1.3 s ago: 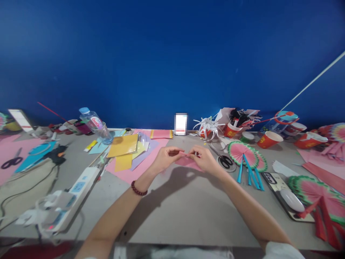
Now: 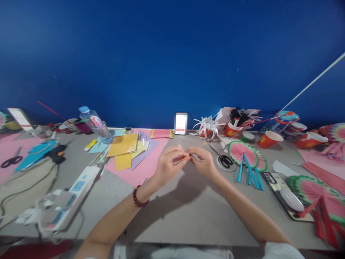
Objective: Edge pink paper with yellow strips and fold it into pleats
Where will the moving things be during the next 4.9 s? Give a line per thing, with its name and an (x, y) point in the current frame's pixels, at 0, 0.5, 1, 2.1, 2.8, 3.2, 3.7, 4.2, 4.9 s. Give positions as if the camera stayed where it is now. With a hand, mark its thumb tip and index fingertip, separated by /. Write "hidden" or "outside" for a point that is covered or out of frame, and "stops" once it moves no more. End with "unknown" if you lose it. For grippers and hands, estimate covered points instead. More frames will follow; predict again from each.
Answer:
pink paper with yellow edges: (184, 154) (185, 155) (186, 156) (185, 155) (187, 145) (185, 151) (184, 157) (184, 158) (184, 160)
left hand: (187, 158)/(188, 157) (187, 159)/(188, 159) (187, 160)/(185, 164) (189, 159)/(189, 155) (180, 157)/(182, 155) (174, 150)/(179, 152) (177, 154)/(176, 151) (174, 155)/(174, 152) (173, 156)/(175, 155)
right hand: (188, 155)/(184, 156) (187, 156)/(184, 157) (187, 158)/(182, 159) (187, 156)/(183, 157) (191, 147)/(196, 140) (191, 155)/(189, 144) (193, 152)/(194, 154) (192, 153)/(194, 156) (192, 155)/(194, 157)

